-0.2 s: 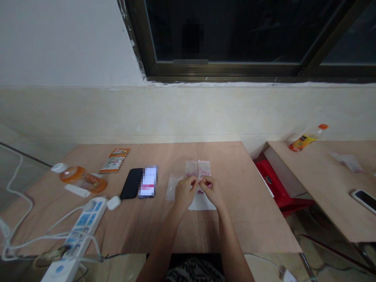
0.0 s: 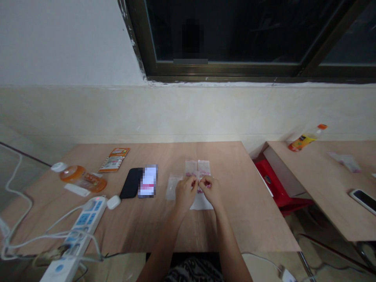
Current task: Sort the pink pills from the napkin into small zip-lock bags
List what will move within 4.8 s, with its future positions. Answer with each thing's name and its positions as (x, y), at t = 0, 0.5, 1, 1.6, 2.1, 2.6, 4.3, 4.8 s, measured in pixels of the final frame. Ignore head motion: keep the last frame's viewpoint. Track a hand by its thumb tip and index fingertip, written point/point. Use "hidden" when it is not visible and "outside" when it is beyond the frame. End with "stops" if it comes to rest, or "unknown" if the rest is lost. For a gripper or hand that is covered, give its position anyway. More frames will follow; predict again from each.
small clear zip-lock bag: (199, 181) (199, 180) (197, 180) (199, 176) (200, 176) (199, 179) (188, 183) (174, 183)
left hand: (197, 181)/(198, 185) (191, 179)/(192, 184) (194, 181)/(196, 183) (190, 178)/(191, 177) (186, 177)/(192, 178) (188, 180)/(194, 181) (183, 191)/(184, 186) (174, 191)/(170, 185)
right hand: (200, 182)/(201, 187) (206, 179)/(206, 184) (198, 180)/(195, 181) (207, 173)/(202, 178) (210, 174)/(203, 176) unknown

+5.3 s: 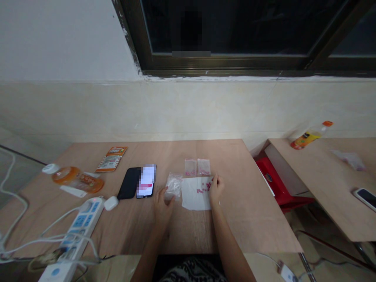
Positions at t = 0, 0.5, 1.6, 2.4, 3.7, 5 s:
small clear zip-lock bag: (174, 186) (174, 185) hidden (201, 180) (180, 173) (189, 174)
left hand: (172, 195)/(167, 188) (182, 186)/(175, 173) (182, 179)/(175, 170) (199, 184)/(197, 177) (174, 176)/(173, 173) (182, 177)/(178, 175)
right hand: (217, 175)/(213, 183) (216, 175)/(212, 183) (216, 175)/(212, 183) (214, 175)/(211, 182) (216, 172)/(214, 175) (202, 172)/(199, 177)

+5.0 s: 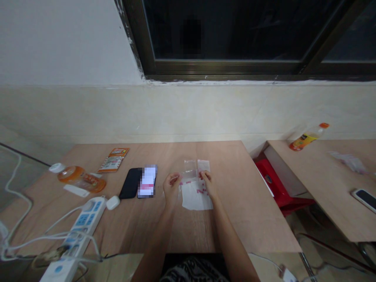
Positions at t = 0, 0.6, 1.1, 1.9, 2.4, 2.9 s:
small clear zip-lock bag: (189, 175) (191, 179) (198, 181) (196, 188) stops
left hand: (182, 177)/(179, 176) (182, 178)/(181, 175) (201, 187)/(201, 191) (196, 186)/(196, 188) (195, 186)/(196, 190) (192, 185)/(194, 190)
right hand: (202, 173)/(199, 178) (199, 178)/(199, 180) (200, 184)/(201, 187) (196, 188)/(197, 191) (194, 189)/(196, 192) (195, 188)/(197, 194)

